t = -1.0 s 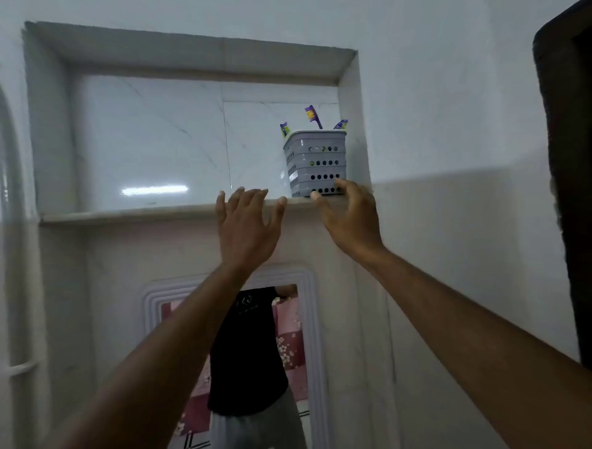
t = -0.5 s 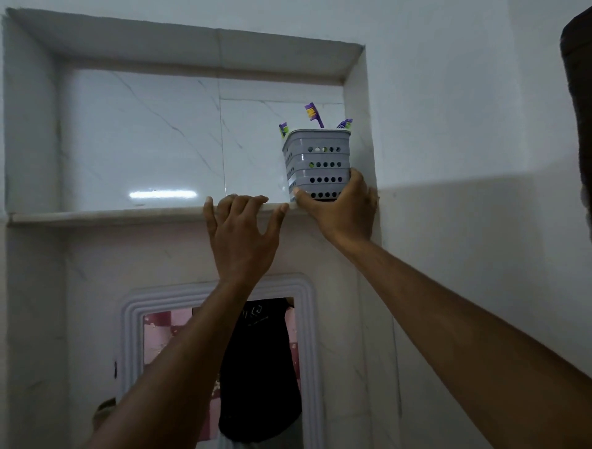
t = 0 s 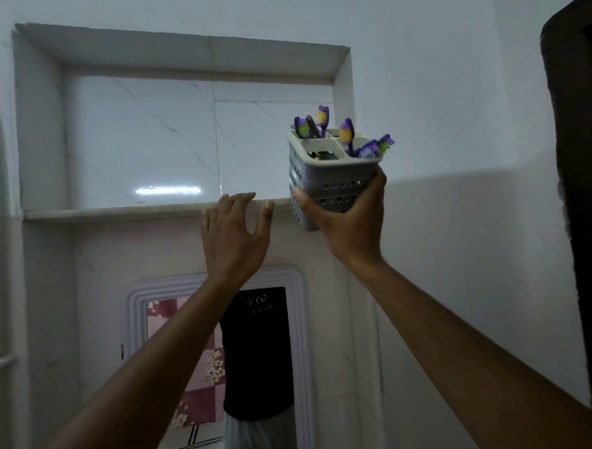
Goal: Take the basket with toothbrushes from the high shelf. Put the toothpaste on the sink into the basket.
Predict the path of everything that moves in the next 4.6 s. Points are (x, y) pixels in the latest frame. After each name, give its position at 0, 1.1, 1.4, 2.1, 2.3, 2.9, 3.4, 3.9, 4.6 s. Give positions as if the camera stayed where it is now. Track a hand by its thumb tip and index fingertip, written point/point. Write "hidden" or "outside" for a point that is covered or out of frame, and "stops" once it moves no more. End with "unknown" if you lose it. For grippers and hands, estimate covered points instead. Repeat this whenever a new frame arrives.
grey perforated basket with toothbrushes: (333, 181) outside outside outside outside outside outside outside outside
left hand: (267, 203)/(254, 194) outside outside outside outside outside outside outside outside
right hand: (299, 191)/(363, 159) outside outside outside outside outside outside outside outside

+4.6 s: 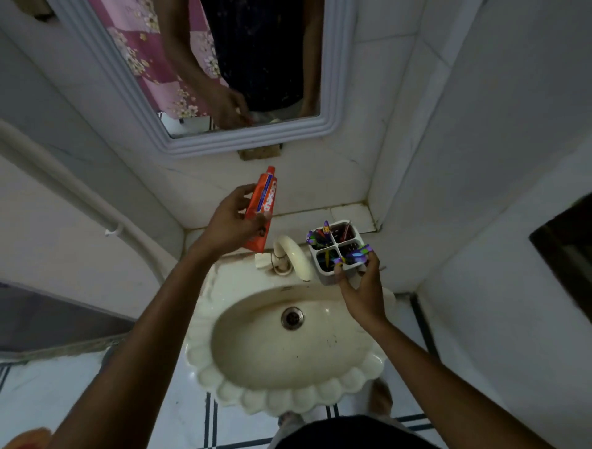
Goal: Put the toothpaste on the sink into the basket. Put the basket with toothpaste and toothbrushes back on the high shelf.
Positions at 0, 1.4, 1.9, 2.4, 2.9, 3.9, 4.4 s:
grey perforated basket with toothbrushes: (337, 250) (339, 257) (336, 254) (364, 228) outside hidden hidden
orange-red toothpaste tube with red cap: (261, 210) (329, 261) (327, 260) (356, 198) outside hidden hidden
left hand: (267, 212)/(257, 187) (325, 247)/(328, 242) (301, 234)/(295, 227) (301, 201)/(288, 188) outside unknown
right hand: (335, 266)/(361, 247) (357, 264)/(365, 246) (315, 278)/(363, 244) (336, 233)/(393, 194) outside unknown

